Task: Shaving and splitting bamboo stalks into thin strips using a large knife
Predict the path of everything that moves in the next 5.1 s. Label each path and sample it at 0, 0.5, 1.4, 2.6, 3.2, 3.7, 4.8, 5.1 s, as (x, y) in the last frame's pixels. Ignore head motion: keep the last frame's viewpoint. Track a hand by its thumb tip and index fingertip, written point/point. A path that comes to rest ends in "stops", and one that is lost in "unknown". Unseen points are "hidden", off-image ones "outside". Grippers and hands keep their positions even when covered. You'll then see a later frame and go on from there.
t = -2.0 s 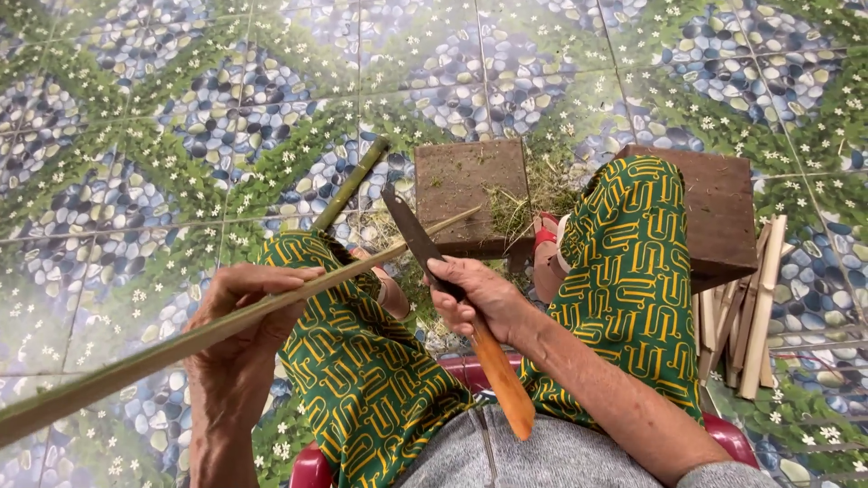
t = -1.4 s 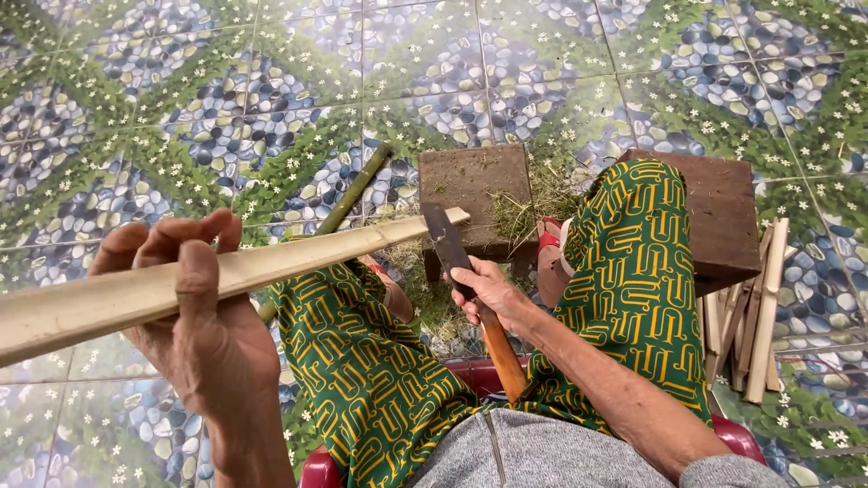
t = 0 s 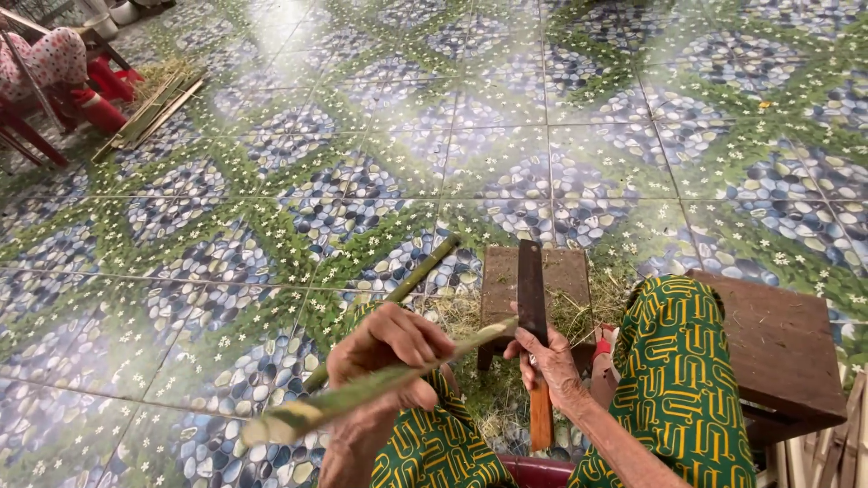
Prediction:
long split bamboo strip: (387, 378) (374, 350) (387, 355) (384, 322) (382, 322) (379, 319) (387, 320) (379, 333)
large knife with orange wooden handle: (536, 344) (533, 342) (530, 342) (548, 352) (539, 348) (539, 350) (510, 344) (510, 354)
left hand: (433, 394)/(414, 356) (414, 351)/(375, 305) (424, 355)/(390, 303) (403, 325)/(394, 307) (405, 322)/(386, 301) (403, 320)/(389, 310) (404, 322)/(376, 302) (421, 335)/(394, 315)
right hand: (520, 333)/(513, 306) (515, 330)/(503, 311) (514, 328)/(503, 306) (536, 338)/(538, 320) (531, 341)/(543, 325) (526, 348)/(534, 330) (507, 369)/(506, 337) (512, 376)/(509, 345)

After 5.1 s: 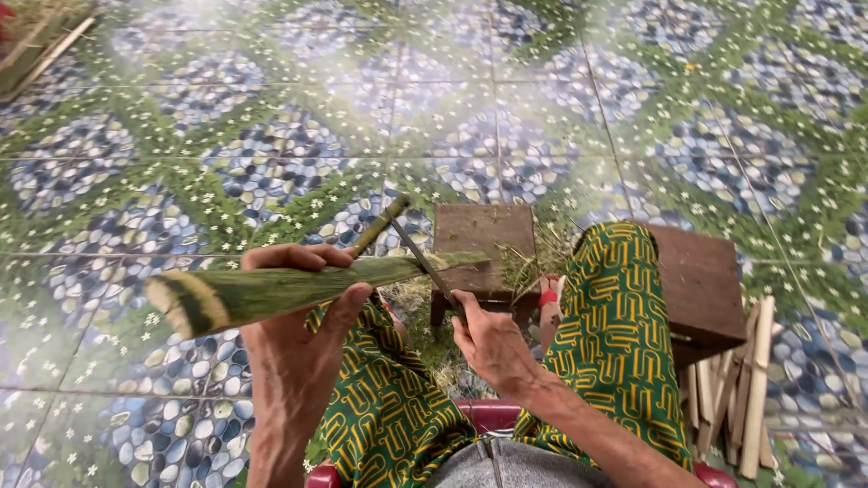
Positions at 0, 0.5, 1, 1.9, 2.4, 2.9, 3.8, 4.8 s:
long split bamboo strip: (312, 286) (295, 284) (308, 286) (304, 277) (310, 279) (304, 281) (291, 286) (295, 293)
large knife with orange wooden handle: (454, 301) (454, 291) (468, 296) (468, 296) (457, 299) (413, 286) (452, 288) (468, 286)
left hand: (360, 284)/(327, 266) (346, 275)/(297, 261) (347, 274)/(320, 269) (327, 272)/(273, 267) (338, 272)/(289, 266) (340, 270)/(291, 264) (350, 267)/(302, 262) (356, 274)/(337, 269)
right hand: (457, 322)/(453, 292) (463, 308)/(457, 289) (455, 304)/(443, 296) (458, 278)/(459, 300) (448, 283)/(450, 311) (436, 303)/(423, 276) (456, 305)/(446, 276) (474, 293)/(467, 272)

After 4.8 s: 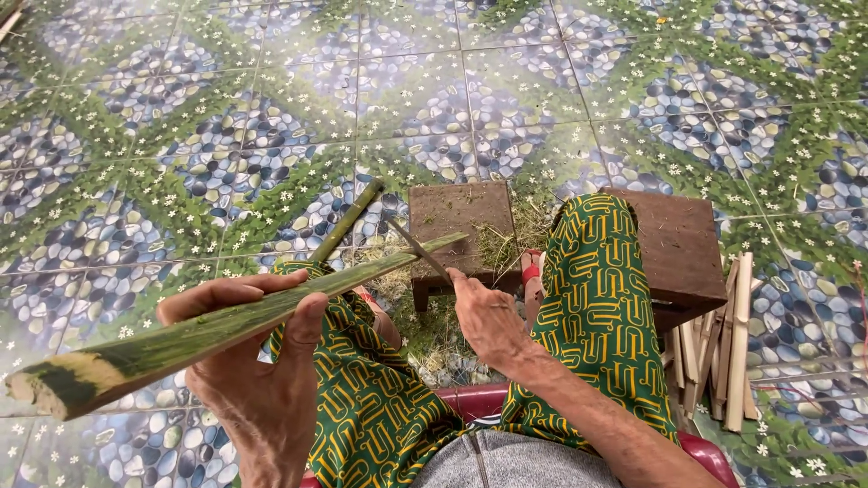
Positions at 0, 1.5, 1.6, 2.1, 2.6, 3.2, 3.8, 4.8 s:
long split bamboo strip: (247, 319) (245, 309) (248, 309) (250, 311) (243, 322) (246, 309) (237, 307) (250, 299)
large knife with orange wooden handle: (452, 282) (470, 301) (471, 302) (479, 298) (461, 283) (470, 301) (495, 289) (458, 277)
left hand: (315, 292)/(295, 287) (289, 291)/(256, 291) (289, 291)/(267, 291) (295, 295)/(282, 290) (300, 300)/(274, 295) (293, 292)/(277, 287) (277, 290)/(219, 292) (274, 287)/(211, 289)
right hand: (457, 289)/(450, 267) (460, 280)/(459, 301) (460, 280)/(459, 301) (469, 281)/(467, 299) (452, 254)/(451, 274) (459, 277)/(461, 302) (485, 282)/(486, 271) (457, 282)/(453, 261)

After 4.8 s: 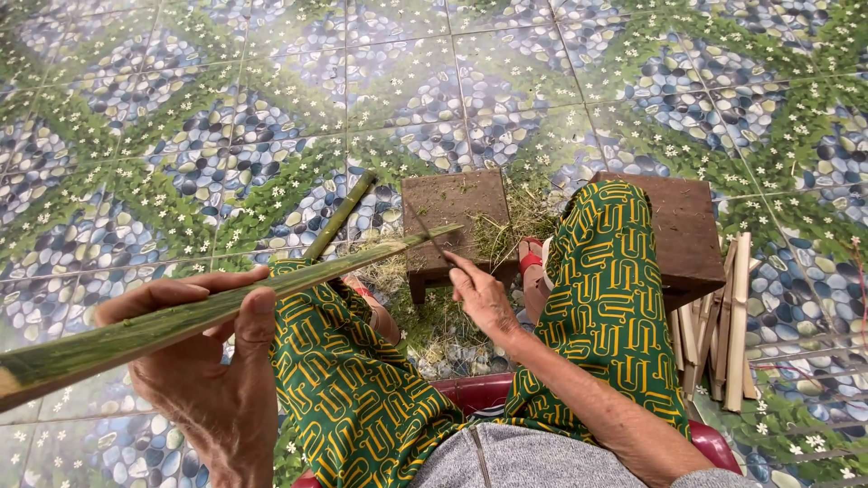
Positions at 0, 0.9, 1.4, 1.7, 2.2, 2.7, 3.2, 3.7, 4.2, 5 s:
long split bamboo strip: (233, 302) (250, 291) (240, 295) (253, 305) (264, 307) (267, 305) (268, 308) (350, 339) (366, 216) (551, 146)
large knife with orange wooden handle: (454, 268) (455, 262) (464, 263) (464, 265) (422, 277) (431, 268) (438, 267) (458, 253) (469, 237) (521, 211)
left hand: (258, 289)/(191, 293) (242, 291)/(176, 298) (243, 291)/(174, 295) (233, 283)/(220, 288) (257, 284)/(252, 283) (270, 283)/(257, 282) (280, 282)/(266, 279) (390, 353)/(381, 337) (420, 258)/(379, 204) (417, 291)/(413, 284)
right hand: (453, 274)/(450, 252) (458, 263)/(453, 246) (463, 262)/(461, 246) (460, 260)/(457, 250) (424, 285)/(416, 254) (436, 276)/(432, 252) (442, 273)/(438, 252) (432, 266)/(441, 240) (450, 237)/(456, 230) (508, 196)/(507, 210)

